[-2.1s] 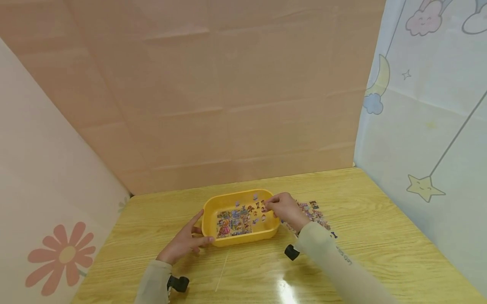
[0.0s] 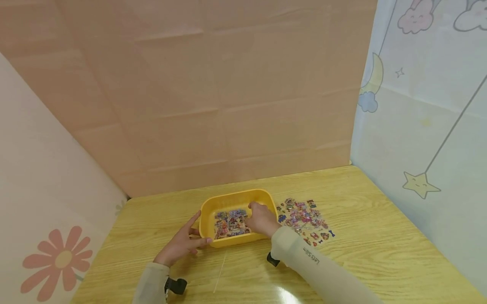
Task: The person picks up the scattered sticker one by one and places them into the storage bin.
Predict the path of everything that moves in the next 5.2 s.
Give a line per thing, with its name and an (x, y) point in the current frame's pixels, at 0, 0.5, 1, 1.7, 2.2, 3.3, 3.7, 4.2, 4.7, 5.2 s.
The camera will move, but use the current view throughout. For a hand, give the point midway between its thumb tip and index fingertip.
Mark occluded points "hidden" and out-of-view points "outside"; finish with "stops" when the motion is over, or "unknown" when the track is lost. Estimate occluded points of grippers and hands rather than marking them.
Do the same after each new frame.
clear sticker sheet with pink cartoon characters: (304, 212) (304, 212) (304, 212) (304, 212) (303, 212) (303, 212) (303, 212) (304, 209) (305, 204) (303, 199)
right hand: (249, 215) (252, 209) (281, 207) (316, 215) (322, 217) (318, 219) (323, 217) (329, 212) (328, 207) (328, 202)

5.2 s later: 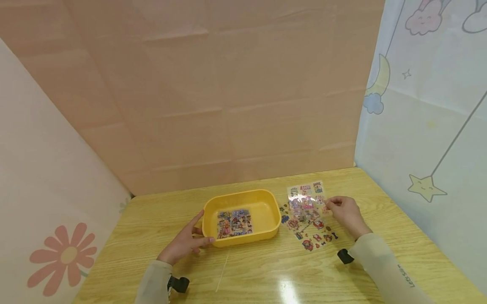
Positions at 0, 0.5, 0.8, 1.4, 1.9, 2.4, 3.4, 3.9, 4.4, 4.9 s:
clear sticker sheet with pink cartoon characters: (307, 200) (308, 196) (303, 195) (289, 195) (273, 198) (259, 202) (245, 210) (239, 214) (237, 219) (235, 220)
right hand: (332, 204) (332, 198) (327, 197) (312, 197) (296, 198) (281, 202) (263, 211) (254, 214) (252, 218) (251, 222)

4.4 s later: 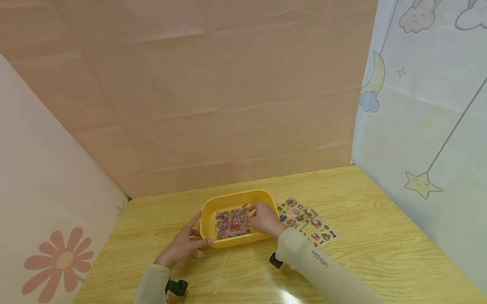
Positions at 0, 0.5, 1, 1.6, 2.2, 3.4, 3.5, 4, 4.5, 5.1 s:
clear sticker sheet with puppies and bones: (314, 231) (314, 231) (314, 231) (314, 231) (314, 231) (310, 223) (309, 221) (307, 216) stops
right hand: (250, 218) (249, 222) (249, 218) (270, 203) (300, 206) (311, 220) (311, 218) (316, 213) (321, 221) (320, 221)

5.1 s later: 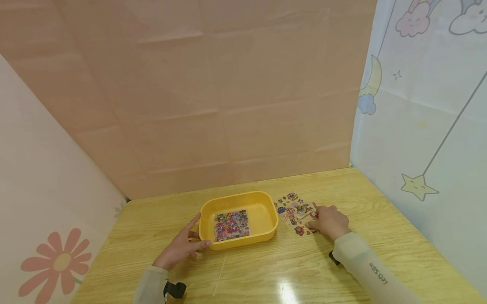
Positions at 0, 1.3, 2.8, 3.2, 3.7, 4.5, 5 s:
clear sticker sheet with puppies and bones: (304, 219) (302, 218) (304, 207) (296, 199) (283, 196) (260, 205) (251, 213)
right hand: (318, 223) (317, 229) (327, 203) (319, 196) (304, 194) (278, 201) (267, 208)

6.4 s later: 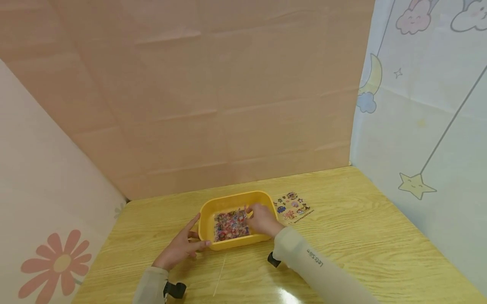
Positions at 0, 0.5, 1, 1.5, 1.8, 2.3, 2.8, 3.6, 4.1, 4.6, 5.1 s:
right hand: (248, 220) (248, 221) (248, 217) (269, 197) (290, 196) (305, 201) (308, 208) (307, 209) (307, 210) stops

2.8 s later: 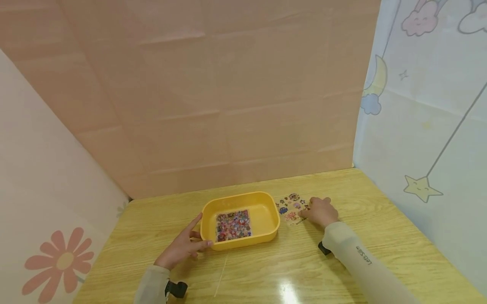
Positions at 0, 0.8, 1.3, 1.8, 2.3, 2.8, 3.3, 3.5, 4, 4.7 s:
clear sticker sheet with blue shape and stars: (294, 209) (294, 209) (294, 209) (293, 208) (292, 210) (292, 208) (293, 210) (295, 210) (299, 201) (291, 195)
right hand: (311, 210) (310, 211) (309, 212) (309, 212) (307, 213) (310, 215) (319, 213) (319, 212) (321, 201) (312, 194)

